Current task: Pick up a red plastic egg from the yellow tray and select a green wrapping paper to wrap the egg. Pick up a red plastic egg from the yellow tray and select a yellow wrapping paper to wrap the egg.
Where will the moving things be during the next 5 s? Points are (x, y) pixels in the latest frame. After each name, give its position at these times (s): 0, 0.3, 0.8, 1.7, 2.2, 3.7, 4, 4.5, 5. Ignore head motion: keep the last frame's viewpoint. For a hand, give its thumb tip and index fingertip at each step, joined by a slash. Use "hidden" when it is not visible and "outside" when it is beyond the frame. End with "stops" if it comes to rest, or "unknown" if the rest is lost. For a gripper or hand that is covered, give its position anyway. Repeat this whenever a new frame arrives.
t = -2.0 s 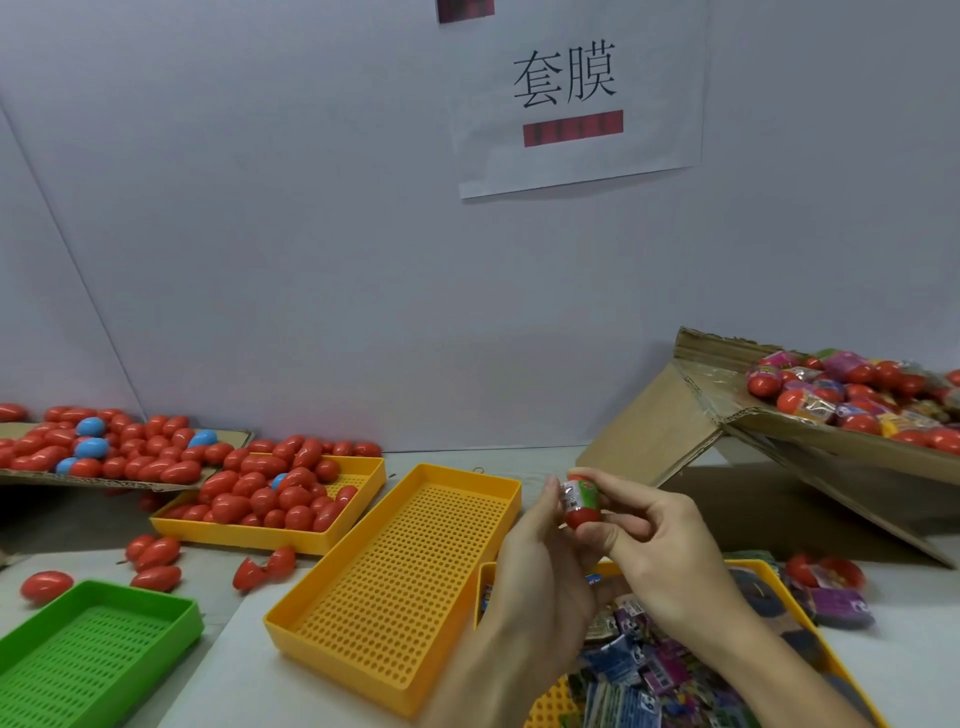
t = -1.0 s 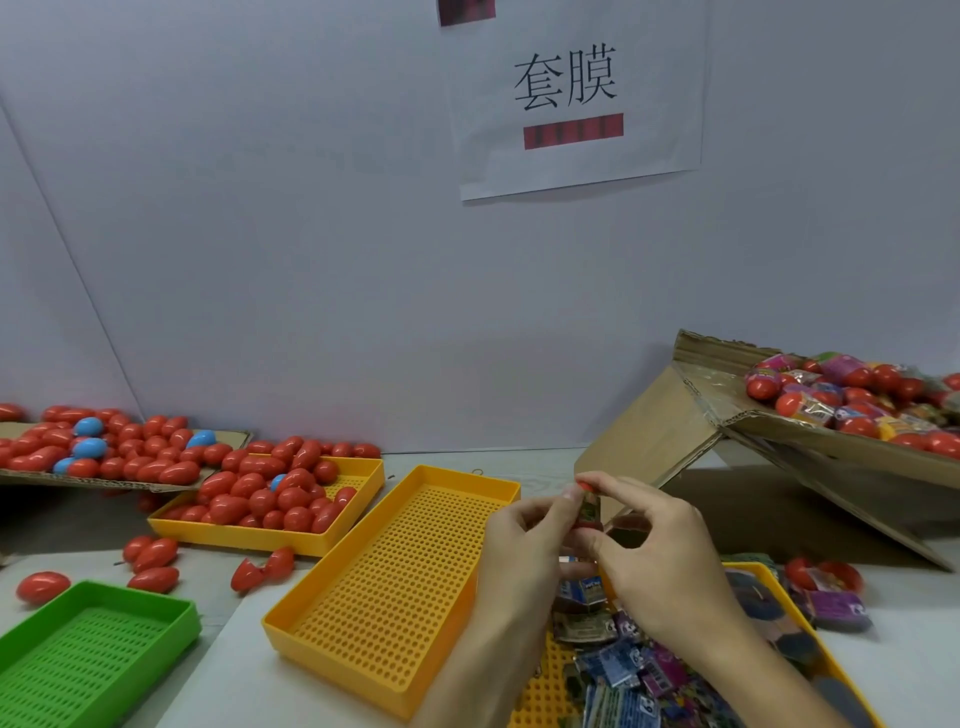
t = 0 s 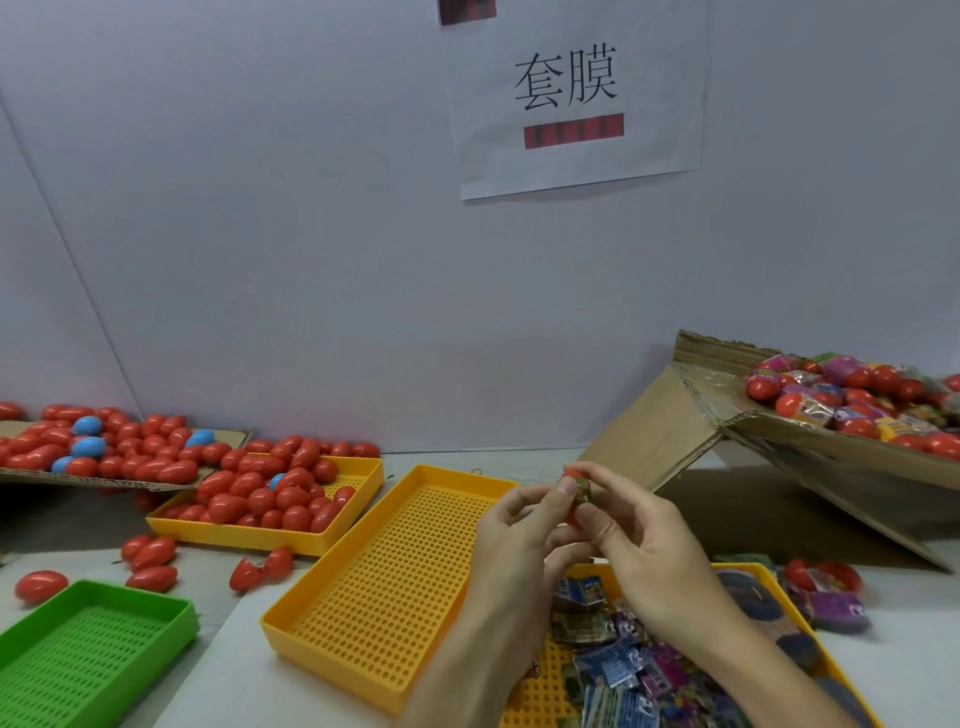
red egg in green wrapper: (578, 494) (543, 494) (671, 331) hidden hidden hidden hidden hidden hidden
red plastic egg: (343, 497) (343, 497) (343, 497) (343, 476) (387, 420) (517, 533) (525, 536) (515, 526) (538, 567)
yellow wrapper sleeve: (582, 627) (582, 627) (582, 627) (582, 627) (582, 627) (592, 543) (588, 538) (581, 523) (576, 534)
left hand: (579, 486)/(575, 495) (541, 485)/(561, 488) (702, 327)/(646, 358) (352, 481)/(351, 485) (388, 420)/(383, 432) (559, 521)/(572, 523) (581, 522)/(579, 533) (567, 510)/(569, 525) (564, 524)/(573, 545)
right hand: (577, 507)/(559, 470) (582, 498)/(568, 465) (586, 509)/(571, 485) (581, 524)/(558, 526) (561, 563)/(557, 580) (590, 509)/(584, 529) (590, 498)/(581, 522) (593, 502)/(588, 514) (569, 532)/(562, 478)

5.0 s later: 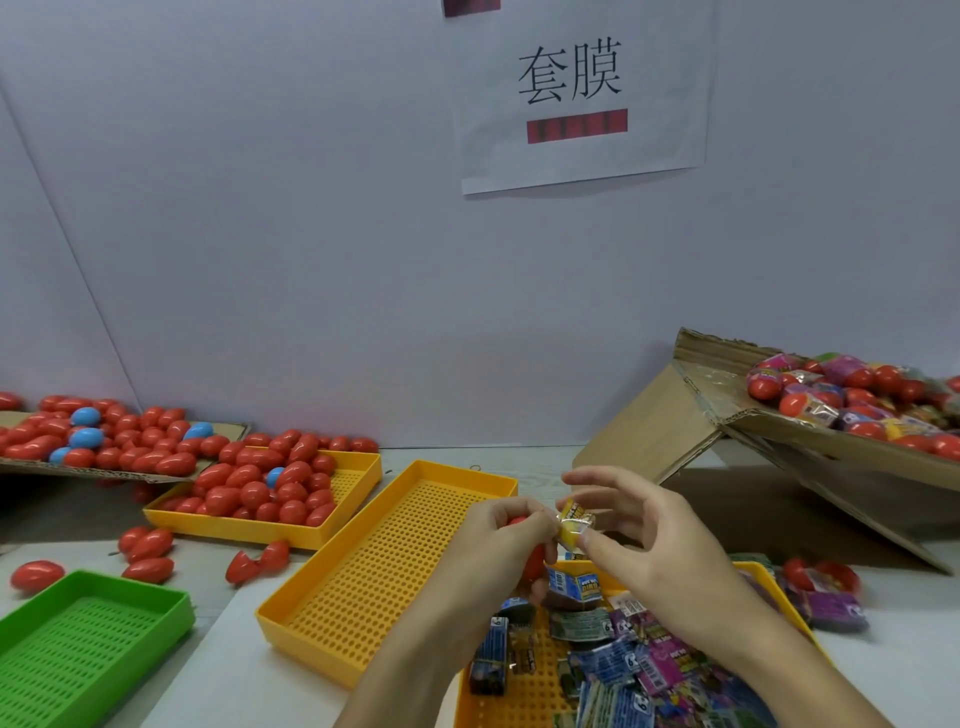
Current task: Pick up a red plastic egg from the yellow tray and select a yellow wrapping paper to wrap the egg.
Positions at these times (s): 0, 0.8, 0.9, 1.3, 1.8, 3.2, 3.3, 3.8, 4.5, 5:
red plastic egg: (534, 561) (541, 561) (543, 565) (540, 565) (535, 556) (527, 530) (528, 526) (530, 530) (517, 523) (542, 503)
yellow wrapper sleeve: (573, 530) (586, 536) (589, 540) (582, 535) (581, 533) (587, 515) (585, 516) (582, 515) (572, 520) (606, 487)
left hand: (561, 520)/(570, 541) (580, 533)/(579, 550) (579, 535)/(580, 553) (576, 534)/(581, 551) (570, 526)/(572, 539) (590, 522)/(584, 508) (584, 507)/(585, 514) (574, 512)/(579, 537) (559, 507)/(569, 522) (558, 501)/(555, 470)
right hand: (566, 528)/(560, 474) (578, 552)/(557, 532) (592, 554)/(567, 546) (558, 518)/(556, 504) (576, 520)/(562, 526) (593, 496)/(566, 523) (586, 495)/(559, 523) (597, 490)/(571, 511) (580, 505)/(557, 517) (613, 479)/(608, 480)

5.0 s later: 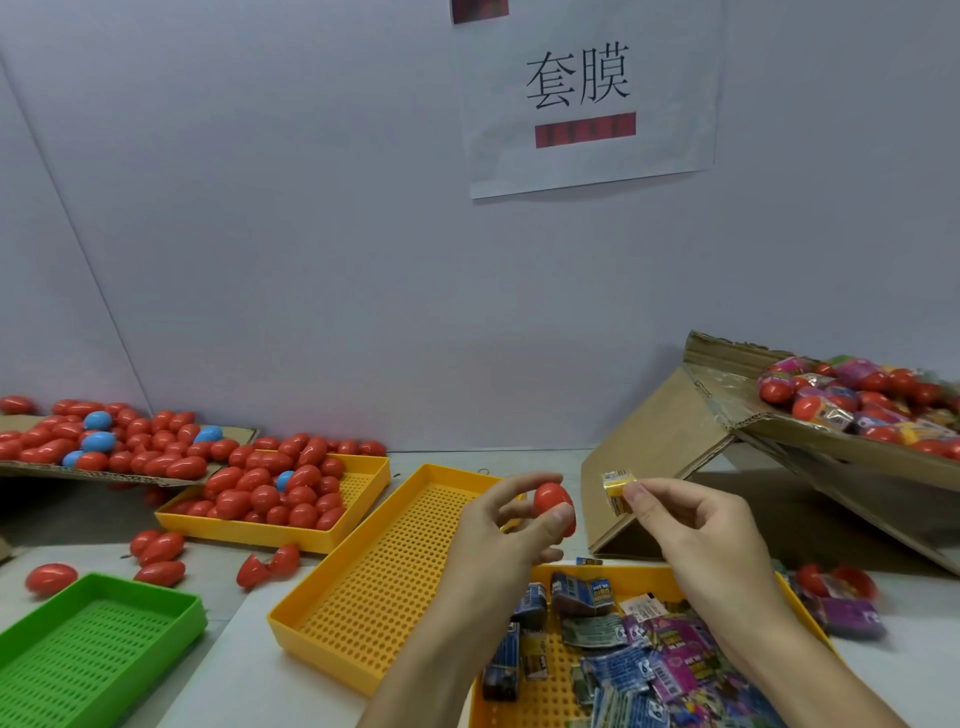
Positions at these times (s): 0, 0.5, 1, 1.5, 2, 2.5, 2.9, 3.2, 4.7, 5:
red plastic egg: (554, 507) (567, 511) (572, 516) (576, 520) (575, 518) (576, 515) (576, 519) (576, 516) (581, 508) (583, 507)
yellow wrapper sleeve: (618, 491) (615, 493) (604, 500) (591, 501) (595, 503) (595, 505) (588, 508) stops
left hand: (570, 505)/(566, 474) (578, 519)/(563, 486) (584, 501)/(577, 498) (601, 528)/(578, 500) (601, 523)/(583, 505) (598, 522)/(585, 503) (586, 499)/(587, 487) (581, 502)/(580, 495) (592, 492)/(611, 516) (584, 484)/(604, 500)
right hand: (625, 483)/(620, 484) (622, 485)/(613, 481) (610, 499)/(603, 493) (603, 514)/(597, 487) (608, 509)/(600, 493) (609, 508)/(596, 497) (599, 515)/(587, 502) (584, 524)/(585, 491) (568, 538)/(599, 455) (565, 541)/(595, 454)

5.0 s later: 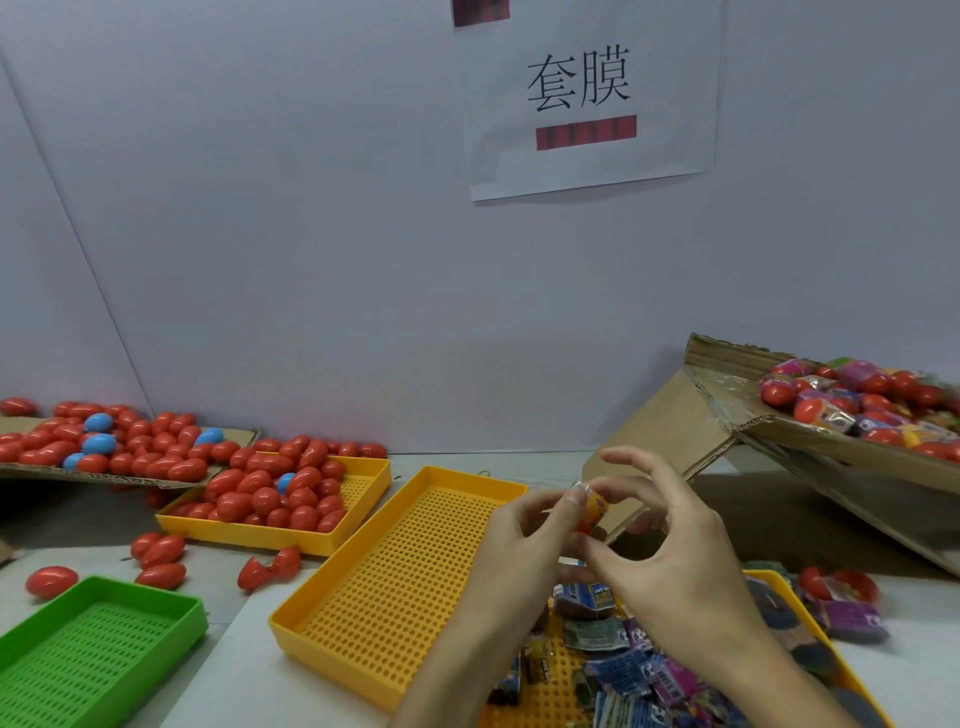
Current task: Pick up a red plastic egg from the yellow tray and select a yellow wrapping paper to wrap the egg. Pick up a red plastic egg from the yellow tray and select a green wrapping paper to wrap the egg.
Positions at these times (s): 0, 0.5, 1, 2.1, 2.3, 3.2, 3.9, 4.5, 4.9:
red plastic egg: (585, 510) (584, 510) (577, 514) (580, 512) (583, 511) (589, 520) (568, 450) hidden hidden
left hand: (586, 487)/(605, 503) (576, 482)/(611, 507) (595, 504)/(605, 538) (573, 477)/(621, 505) (562, 484)/(622, 513) (568, 486)/(602, 517) (578, 417)/(570, 448) (448, 455)/(459, 449) (359, 434)/(355, 432)
right hand: (566, 545)/(597, 457) (568, 545)/(594, 463) (571, 546)/(584, 464) (561, 548)/(575, 464) (560, 546)/(579, 468) (572, 540)/(569, 464) (580, 517)/(581, 470) (576, 550)/(555, 526) (570, 558)/(550, 540)

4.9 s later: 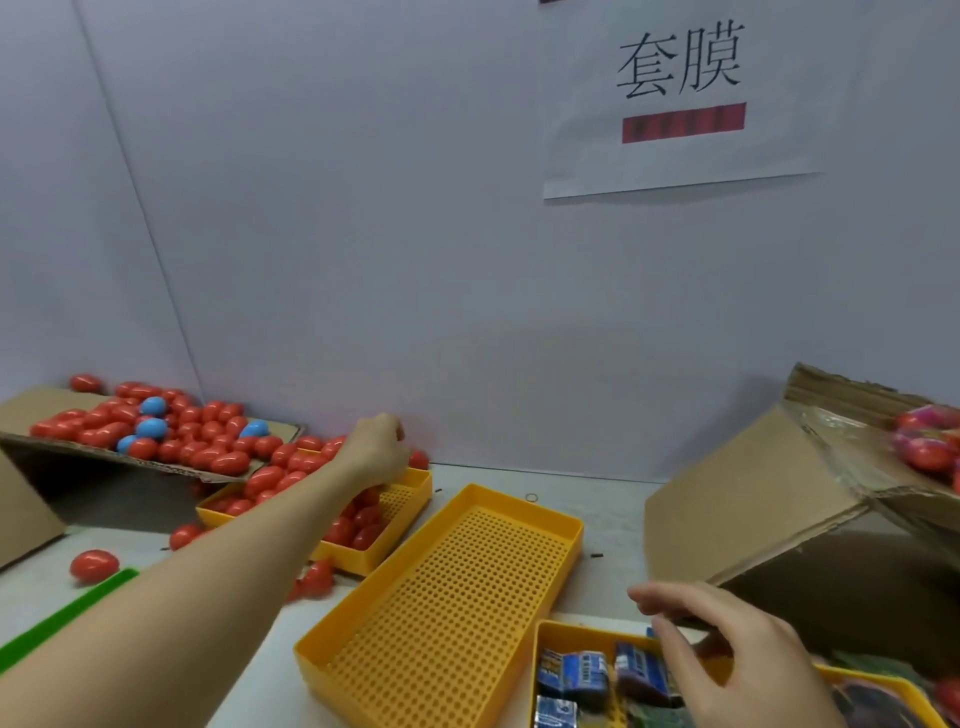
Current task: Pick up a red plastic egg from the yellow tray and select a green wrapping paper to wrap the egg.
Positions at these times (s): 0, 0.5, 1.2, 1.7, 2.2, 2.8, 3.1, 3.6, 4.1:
red plastic egg: (417, 459) (472, 460) (596, 463) (633, 610) (667, 616) (622, 588) (628, 586) (645, 588) (585, 573)
green wrapper sleeve: (657, 718) (657, 718) (657, 718) (657, 718) (657, 718) outside (649, 727) (657, 702) (693, 612)
left hand: (403, 442)/(398, 438) (427, 483)/(424, 461) (584, 450)/(594, 454) (608, 567)/(633, 578) (680, 602)/(654, 559) (605, 544)/(644, 533) (612, 538)/(630, 528) (681, 575)/(620, 516) (572, 525)/(595, 523)
right hand: (639, 625)/(619, 604) (626, 603)/(615, 592) (665, 602)/(648, 602) outside/(652, 693) (689, 673)/(687, 680) (639, 719)/(642, 700) (641, 696)/(637, 687) (655, 673)/(653, 684) (702, 585)/(694, 602)

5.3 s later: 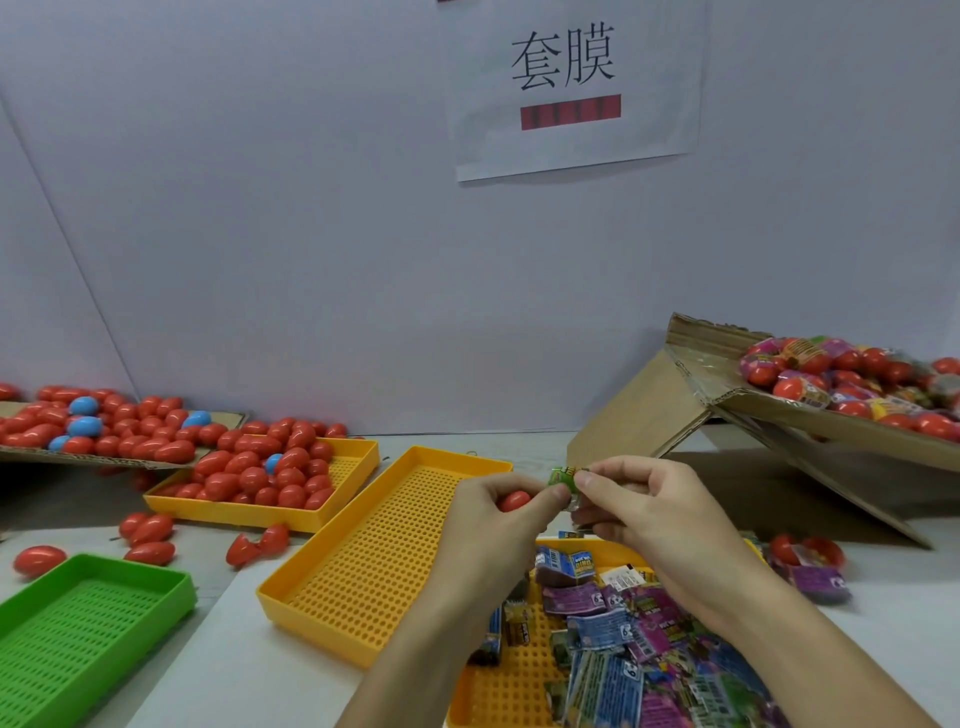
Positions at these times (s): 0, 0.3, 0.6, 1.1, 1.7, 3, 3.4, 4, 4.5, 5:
red plastic egg: (514, 501) (517, 500) (529, 509) (522, 502) (533, 548) (526, 551) (521, 545) (531, 485) (550, 484) (556, 494)
green wrapper sleeve: (564, 480) (569, 491) (583, 507) (584, 500) (586, 513) (582, 530) (566, 542) (604, 474) (590, 474) (580, 476)
left hand: (572, 483)/(574, 507) (574, 473)/(566, 522) (589, 491)/(580, 533) (576, 491)/(584, 480) (586, 506)/(576, 522) (580, 513)/(571, 534) (571, 510)/(565, 529) (545, 495)/(543, 465) (565, 485)/(559, 469) (558, 473)/(569, 477)
right hand: (574, 473)/(565, 477) (592, 471)/(578, 474) (587, 500)/(558, 462) (586, 499)/(567, 451) (594, 517)/(553, 442) (578, 496)/(551, 522) (559, 517)/(541, 533) (610, 453)/(600, 466) (599, 464)/(594, 460) (598, 471)/(586, 457)

